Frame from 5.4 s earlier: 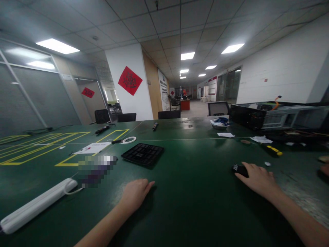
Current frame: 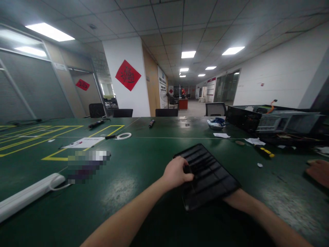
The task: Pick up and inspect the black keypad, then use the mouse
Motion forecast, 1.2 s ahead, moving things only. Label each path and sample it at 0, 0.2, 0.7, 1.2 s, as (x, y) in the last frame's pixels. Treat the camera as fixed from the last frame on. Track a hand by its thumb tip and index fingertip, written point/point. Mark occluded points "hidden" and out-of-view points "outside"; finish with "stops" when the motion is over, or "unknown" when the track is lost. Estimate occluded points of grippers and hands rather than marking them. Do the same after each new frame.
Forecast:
black gridded keypad tray: (207, 176) (164, 152) (147, 154) (147, 154)
black computer mouse: hidden (209, 184) (221, 175) (244, 170)
left hand: (190, 175)/(186, 165) (161, 155)/(156, 153) (157, 150)/(158, 148) (166, 185)/(174, 186)
right hand: (211, 193)/(205, 179) (209, 193)/(205, 181) (219, 181)/(217, 171) (239, 170)/(245, 166)

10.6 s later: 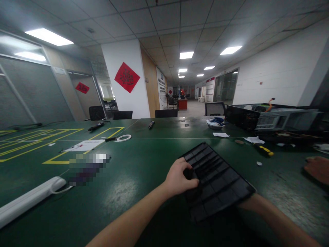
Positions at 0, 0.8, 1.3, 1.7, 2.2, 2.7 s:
black gridded keypad tray: (214, 181) (147, 148) stops
black computer mouse: hidden (210, 185) (211, 186) (240, 169) stops
left hand: (196, 182)/(193, 172) (147, 148)/(141, 151) (144, 175)/(145, 177) (156, 191)/(159, 194) (170, 219)/(179, 199) (142, 176)/(142, 179)
right hand: (218, 191)/(210, 181) (215, 197)/(208, 184) (214, 196)/(208, 182) (240, 171)/(241, 165) (236, 170)/(240, 163) (236, 170)/(240, 164)

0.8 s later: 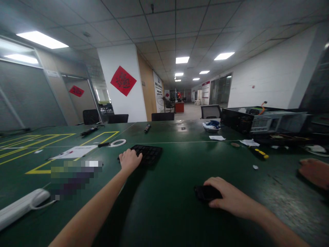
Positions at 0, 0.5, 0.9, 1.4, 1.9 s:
black computer mouse: (208, 193) (208, 194) (237, 173) stops
left hand: (142, 154)/(136, 157) (138, 183)/(139, 186) (150, 203)/(153, 205) (165, 236)/(175, 211) (136, 185)/(136, 188)
right hand: (213, 206)/(205, 192) (212, 205)/(205, 190) (237, 176)/(238, 169) (234, 175)/(238, 168) (234, 175)/(237, 168)

